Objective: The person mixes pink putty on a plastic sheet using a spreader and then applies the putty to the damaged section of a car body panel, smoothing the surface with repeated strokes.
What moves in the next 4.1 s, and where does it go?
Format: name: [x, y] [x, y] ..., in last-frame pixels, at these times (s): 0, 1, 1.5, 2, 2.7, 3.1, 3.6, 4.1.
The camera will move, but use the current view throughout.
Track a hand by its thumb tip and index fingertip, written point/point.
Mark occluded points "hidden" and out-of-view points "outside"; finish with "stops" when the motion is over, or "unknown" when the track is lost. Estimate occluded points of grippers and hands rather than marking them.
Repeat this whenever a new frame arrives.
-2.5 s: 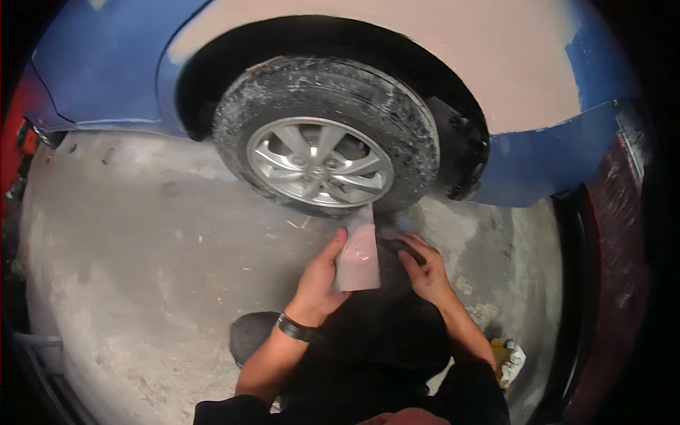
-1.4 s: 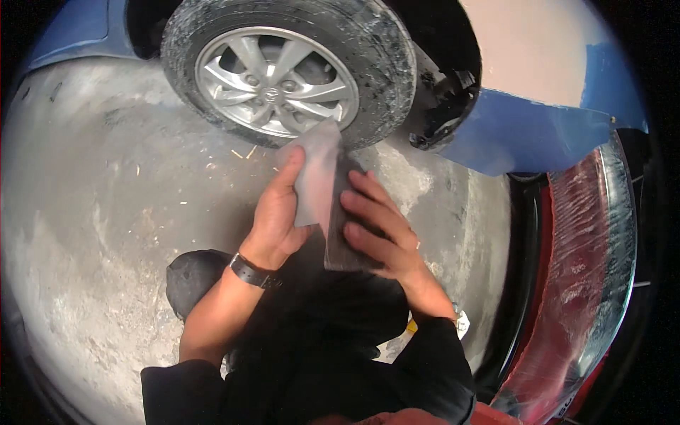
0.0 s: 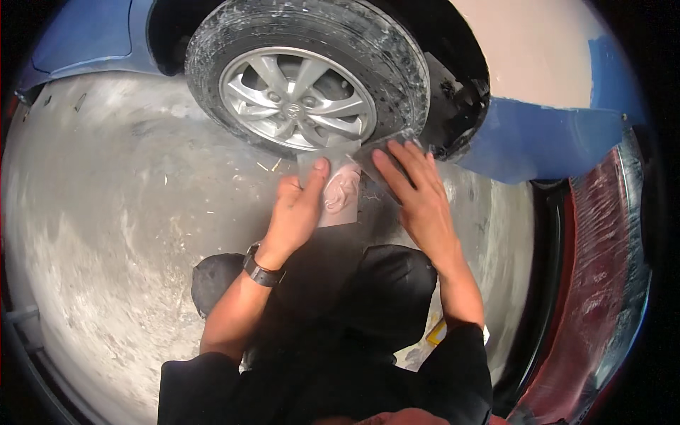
pale mixing sheet with pink putty: [334, 186] [341, 185] [342, 198] [301, 172] [301, 169] [330, 189] [331, 197] [338, 188]
dark metal putty spreader: [387, 166] [377, 173] [394, 178] [372, 222] [365, 197] [399, 189] [376, 187] [365, 206]
left hand: [311, 158]/[329, 176] [318, 163]/[342, 160] [329, 172]/[331, 206] [280, 152]/[304, 168] [270, 154]/[299, 145] [310, 166]/[330, 167] [314, 165]/[335, 171] [332, 174]/[325, 211]
right hand: [406, 195]/[379, 157] [377, 220]/[365, 193] [413, 201]/[397, 172] [383, 253]/[358, 232] [383, 223]/[368, 196] [409, 186]/[405, 181] [387, 219]/[382, 187] [373, 241]/[342, 217]

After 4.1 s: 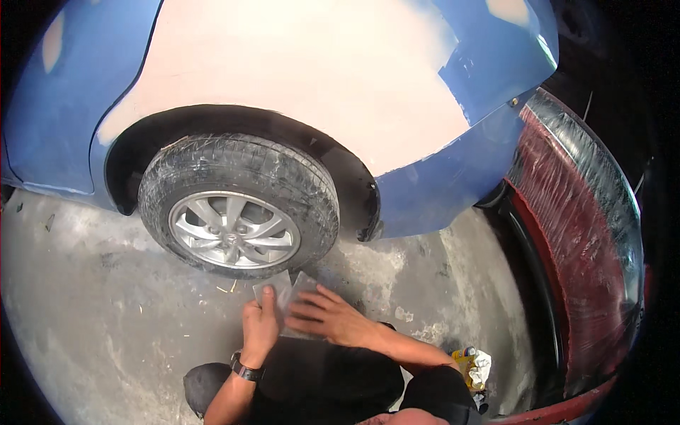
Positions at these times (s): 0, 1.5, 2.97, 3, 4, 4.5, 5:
pale mixing sheet with pink putty: [276, 295] [271, 284] [267, 261] [270, 264] [310, 282] [278, 249] [293, 271]
dark metal putty spreader: [304, 303] [296, 249] [376, 264] [377, 263] [352, 245] [401, 185] [383, 127]
left hand: [268, 286]/[273, 316] [251, 267]/[269, 266] [243, 253]/[255, 245] [246, 255]/[258, 248] [284, 261]/[306, 261] [254, 239]/[273, 239] [274, 253]/[296, 260]
right hand: [322, 328]/[286, 317] [436, 421]/outside [389, 267]/[381, 258] [390, 272]/[379, 261] [378, 268]/[350, 272] [425, 217]/[391, 208] [416, 155]/[378, 158]

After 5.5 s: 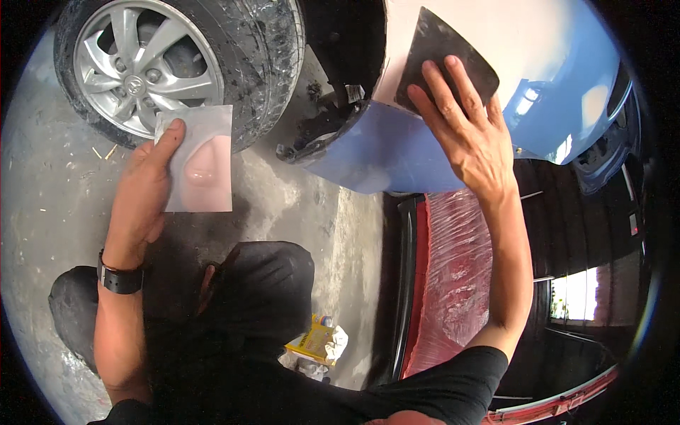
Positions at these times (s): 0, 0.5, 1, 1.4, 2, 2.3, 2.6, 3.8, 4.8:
pale mixing sheet with pink putty: [197, 159] [199, 155] [202, 155] [206, 155] [210, 157] [211, 159] [207, 155] [218, 151] [220, 150]
dark metal putty spreader: [443, 67] [429, 55] [451, 69] [425, 66] [424, 78] [430, 78] [443, 72] [432, 82] [458, 86]
left hand: [179, 118]/[204, 138] [183, 117]/[208, 137] [187, 117]/[211, 135] [189, 118]/[211, 138] [195, 117]/[217, 136] [193, 120]/[217, 137] [192, 117]/[215, 136] [193, 115]/[226, 119] [195, 115]/[226, 119]
right hand: [443, 120]/[411, 87] [442, 104]/[397, 73] [453, 118]/[417, 85] [431, 117]/[391, 88] [419, 130]/[398, 97] [424, 124]/[405, 94] [440, 124]/[413, 91] [430, 131]/[401, 96] [447, 134]/[429, 98]

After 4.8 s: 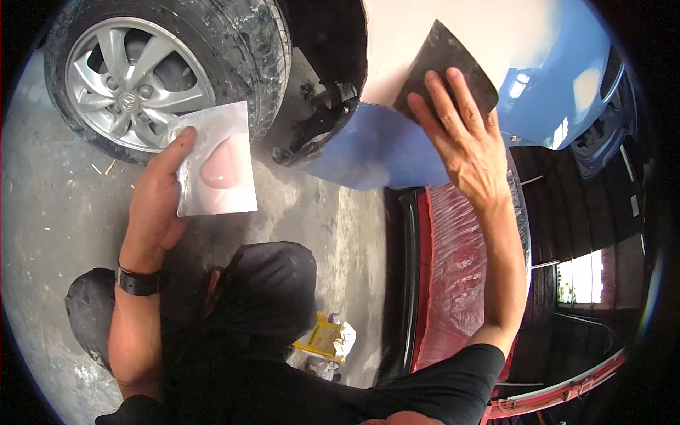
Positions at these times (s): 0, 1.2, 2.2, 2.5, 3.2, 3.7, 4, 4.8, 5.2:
pale mixing sheet with pink putty: [215, 160] [239, 180] [211, 158] [210, 157] [204, 155] [208, 155] [208, 156] [201, 152] [192, 149]
dark metal putty spreader: [445, 80] [328, 162] [433, 8] outside outside outside [428, 4] outside outside
left hand: [188, 130]/[218, 130] [205, 142]/[228, 152] [180, 124]/[210, 132] [179, 125]/[209, 130] [176, 123]/[207, 129] [177, 123]/[207, 128] [174, 124]/[205, 131] [171, 119]/[203, 122] [161, 116]/[195, 117]
right hand: [437, 128]/[417, 94] [352, 211]/[309, 195] [453, 62]/[399, 28] [442, 49]/[390, 17] [447, 32]/[384, 1] [472, 28]/outside [443, 61]/[403, 24] [482, 48]/[433, 10] outside

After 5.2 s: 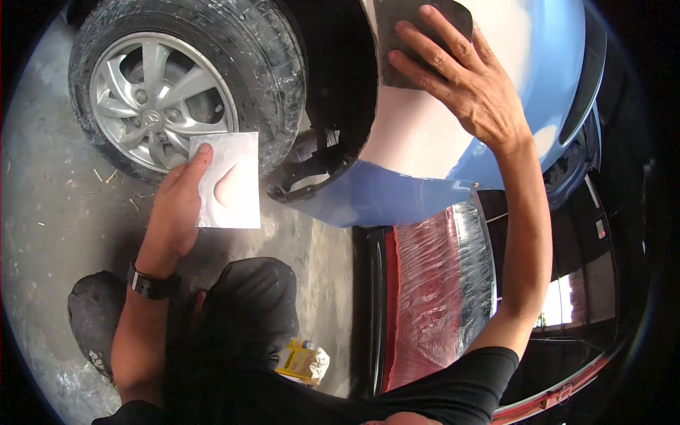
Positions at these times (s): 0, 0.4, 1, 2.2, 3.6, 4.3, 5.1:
pale mixing sheet with pink putty: [227, 181] [224, 178] [210, 170] [205, 161] [203, 156] stops
dark metal putty spreader: [421, 40] [414, 30] [462, 106] [452, 34] outside outside outside
left hand: [206, 148]/[230, 154] [202, 148]/[225, 150] [181, 140]/[214, 144] [172, 134]/[197, 137] [172, 128]/[203, 132] [171, 132]/[198, 131] [167, 125]/[199, 128]
right hand: [431, 75]/[397, 53] [434, 68]/[393, 49] [451, 146]/[431, 114] [452, 83]/[422, 43] [428, 22]/outside [457, 12]/outside outside

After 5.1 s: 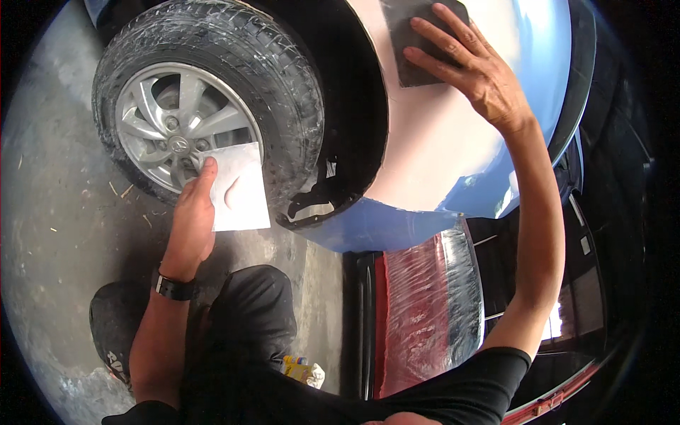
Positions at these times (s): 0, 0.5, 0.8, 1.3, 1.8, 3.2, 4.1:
pale mixing sheet with pink putty: [236, 187] [235, 192] [239, 194] [241, 196] [206, 190] [209, 201] [211, 174]
dark metal putty spreader: [425, 38] [419, 66] [415, 60] [417, 55] [411, 175] [253, 218] [331, 182]
left hand: [209, 159]/[234, 164] [207, 166]/[230, 163] [214, 167]/[238, 165] [214, 169]/[238, 167] [180, 170]/[205, 163] [193, 190]/[201, 180] [193, 144]/[212, 144]
right hand: [449, 70]/[416, 52] [438, 97]/[403, 75] [437, 89]/[399, 69] [444, 83]/[398, 69] [414, 196]/[417, 171] [263, 243]/[248, 216] [348, 218]/[317, 195]

